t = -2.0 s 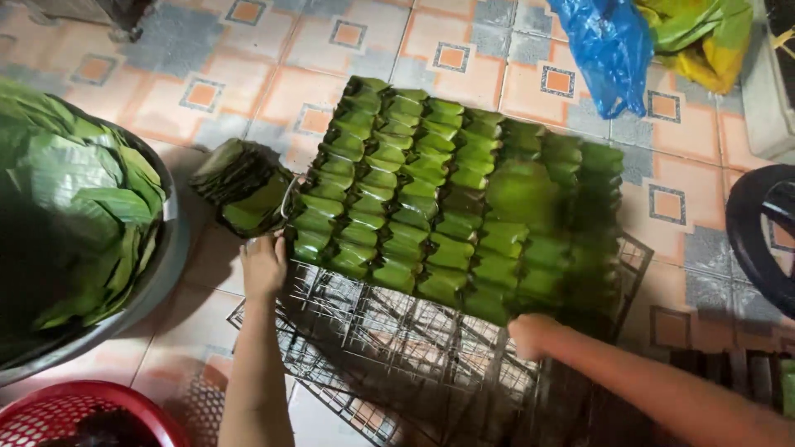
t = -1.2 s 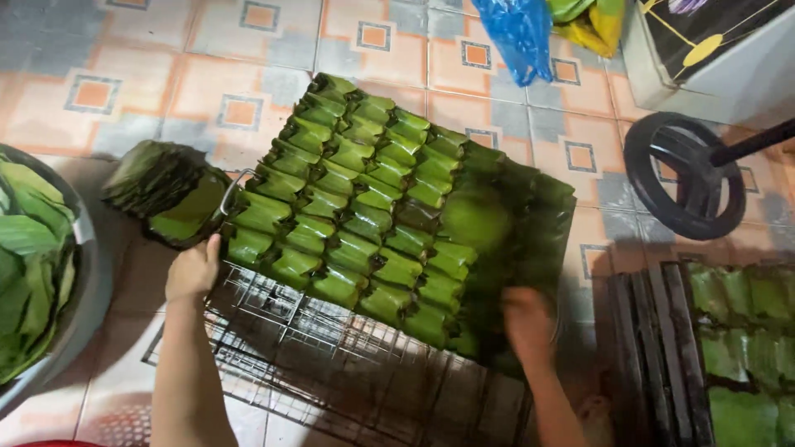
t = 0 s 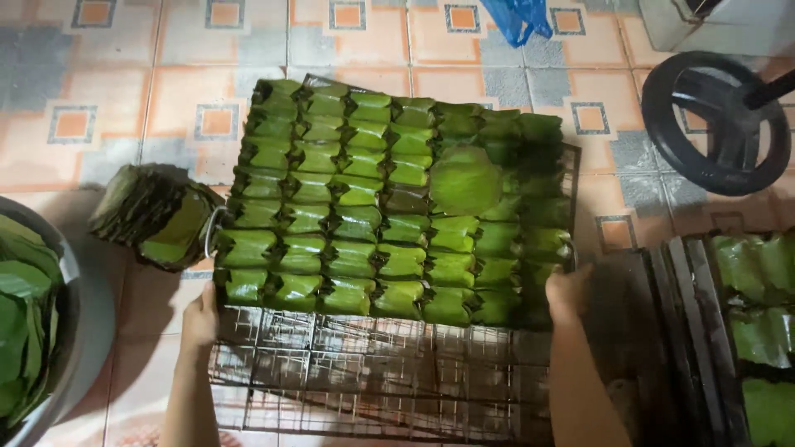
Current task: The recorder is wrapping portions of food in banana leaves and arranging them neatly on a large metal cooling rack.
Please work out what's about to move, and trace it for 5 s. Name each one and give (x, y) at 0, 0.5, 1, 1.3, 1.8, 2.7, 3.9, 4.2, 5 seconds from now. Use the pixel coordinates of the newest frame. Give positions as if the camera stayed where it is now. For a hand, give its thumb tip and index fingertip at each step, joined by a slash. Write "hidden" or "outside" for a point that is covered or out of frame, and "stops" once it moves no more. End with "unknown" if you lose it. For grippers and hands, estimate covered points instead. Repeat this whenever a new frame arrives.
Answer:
wire rack lined with banana leaf cups: (391, 248) (401, 234) stops
banana leaf piece: (466, 181) (466, 181) (468, 162) (481, 250) (453, 273) (353, 306) (374, 319) (372, 317) (369, 313)
banana leaf piece: hidden hidden hidden hidden hidden (462, 245) (477, 246) (360, 313) (301, 321)
left hand: (208, 282)/(216, 291) (174, 370)/(170, 341) unknown
right hand: (556, 266)/(593, 267) (478, 177)/(502, 165) (472, 175)/(491, 160) (481, 246)/(501, 214) (453, 260)/(459, 246) (386, 307)/(387, 303) (468, 251)/(482, 242) (356, 300)/(363, 284) (327, 323)/(328, 316)

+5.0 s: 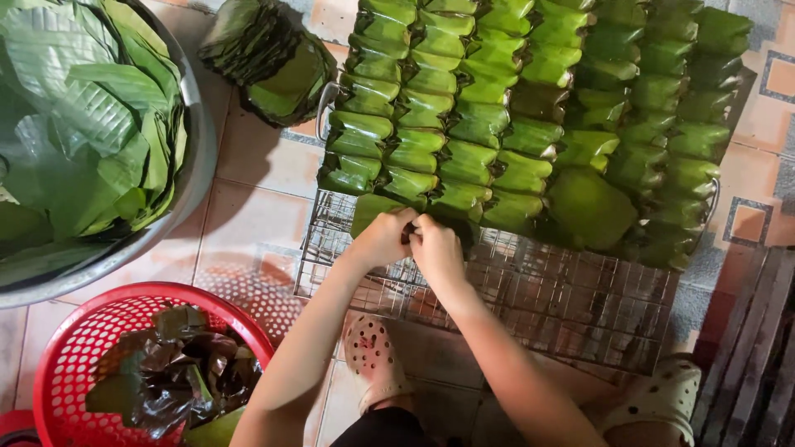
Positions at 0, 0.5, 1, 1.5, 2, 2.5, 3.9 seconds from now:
banana leaf piece: (383, 220) (385, 226) (411, 228) (397, 226) stops
banana leaf piece: (590, 209) (590, 209) (590, 209) (597, 241) (518, 260) (499, 250) (504, 251)
left hand: (413, 240)/(415, 223) (360, 228)/(365, 216) (378, 233)/(390, 224) (495, 250)/(496, 218) (503, 272)/(516, 247) (538, 263)/(543, 250) (204, 24)/(179, 31)
right hand: (413, 233)/(414, 226) (415, 232)/(393, 222) (432, 227)/(432, 222) (601, 231)/(611, 220) (545, 261)/(549, 259) (541, 265)/(539, 258) (402, 169)/(397, 163)

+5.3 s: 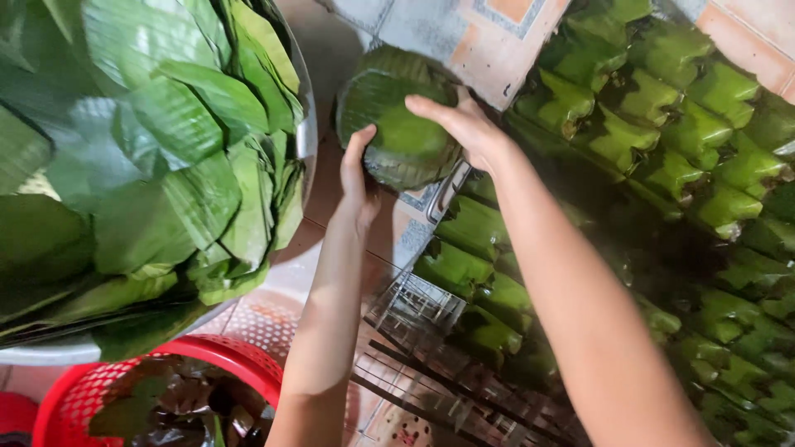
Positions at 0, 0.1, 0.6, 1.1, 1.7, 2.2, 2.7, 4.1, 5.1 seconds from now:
stack of cut banana leaves: (400, 118) (394, 124) (642, 283) (656, 319) (662, 333) stops
banana leaf piece: hidden hidden hidden hidden (417, 344) (400, 301) (407, 311) (427, 319) (427, 319)
banana leaf piece: hidden hidden hidden hidden hidden hidden hidden outside (464, 405)
left hand: (367, 129)/(385, 124) (360, 136)/(379, 129) (639, 330)/(610, 244) (553, 444)/(557, 395) (420, 390)/(416, 356) (454, 358)/(464, 331) (391, 337)/(399, 321) outside (433, 412)/(446, 395)
right hand: (409, 106)/(459, 85) (414, 122)/(443, 83) (711, 331)/(732, 283) (707, 370)/(775, 328) (479, 361)/(485, 346) (462, 342)/(465, 334) (447, 339)/(418, 322) outside (494, 421)/(468, 402)

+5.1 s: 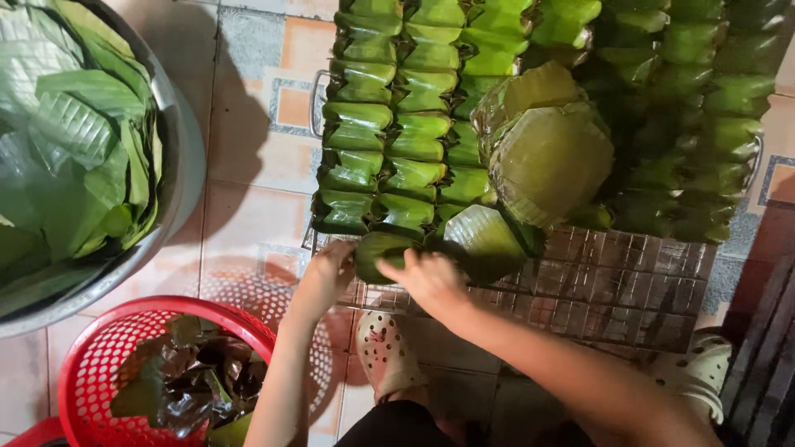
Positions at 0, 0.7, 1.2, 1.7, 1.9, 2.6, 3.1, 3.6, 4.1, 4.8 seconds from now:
banana leaf piece: (385, 257) (416, 256) (414, 251) (411, 252) (401, 251) stops
banana leaf piece: (482, 243) (480, 245) (563, 183) (553, 180) (534, 189) (462, 257) (454, 257) (454, 267) (462, 266) hidden
banana leaf piece: hidden hidden hidden hidden hidden hidden hidden hidden (560, 172) (469, 289)
left hand: (353, 266)/(358, 249) (423, 265)/(427, 252) (442, 281)/(449, 269) (441, 281)/(445, 270) (455, 285)/(449, 253) (436, 256)/(444, 227) (449, 285)/(467, 259) (443, 277)/(448, 265) (450, 273)/(452, 257) (425, 239)/(467, 250)
right hand: (418, 263)/(390, 255) (486, 254)/(506, 230) (575, 189)/(600, 152) (569, 196)/(599, 154) (549, 207)/(567, 204) (483, 260)/(484, 258) (494, 265)/(486, 261) (488, 264)/(476, 256) (545, 201)/(538, 196) (477, 278)/(480, 263)

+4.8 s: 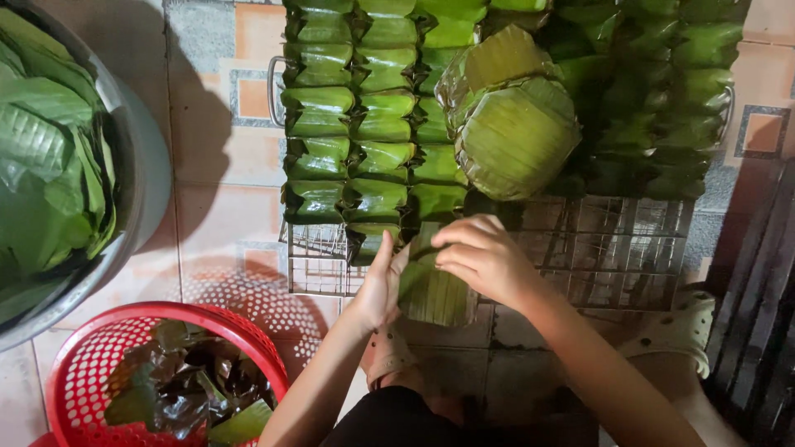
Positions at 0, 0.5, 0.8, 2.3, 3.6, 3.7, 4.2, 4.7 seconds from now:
banana leaf piece: (435, 279) (417, 264) (407, 279) (282, 257) (314, 243) stops
banana leaf piece: hidden hidden hidden hidden (503, 249) (502, 271) (490, 252) (488, 258)
left hand: (387, 234)/(434, 238) (373, 249)/(420, 241) (362, 256)/(412, 250) (261, 267)/(265, 252) (474, 282)/(466, 257) (473, 297)/(478, 285) (505, 267)/(516, 237) (445, 260)/(454, 238)
right hand: (440, 267)/(439, 252) (434, 261)/(448, 239) (429, 270)/(437, 265) (322, 258)/(308, 249) (498, 243)/(509, 203) (507, 257)/(514, 228) (507, 245)/(513, 242) (511, 250)/(493, 249)

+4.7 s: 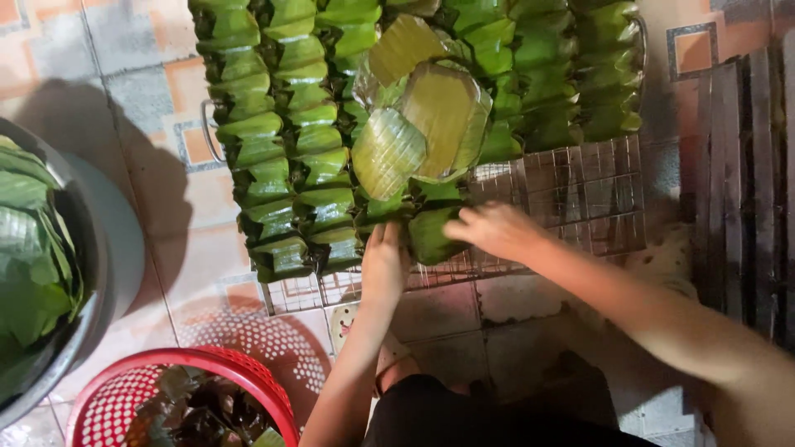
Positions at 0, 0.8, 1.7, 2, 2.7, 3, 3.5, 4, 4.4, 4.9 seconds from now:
banana leaf piece: (388, 153) (411, 136) (461, 218) (455, 264) (451, 274) (453, 267) (461, 268) (452, 260) (444, 253) (444, 253)
banana leaf piece: hidden hidden hidden hidden hidden hidden (435, 128) (370, 265) (388, 270) (379, 270)
left hand: (407, 247)/(409, 225) (413, 159)/(393, 139) (443, 230)/(442, 208) (437, 273)/(433, 249) (429, 292)/(428, 265) (440, 287)/(441, 276) (425, 287)/(432, 276) (355, 277)/(331, 245) (377, 275)/(375, 252) (363, 293)/(366, 270)
right hand: (468, 224)/(451, 227) (429, 126)/(435, 112) (474, 191)/(479, 180) (475, 260)/(481, 254) (488, 273)/(471, 269) (474, 275)/(459, 270) (451, 147)/(462, 85) (397, 264)/(417, 253) (403, 265)/(410, 263) (401, 270)/(395, 265)

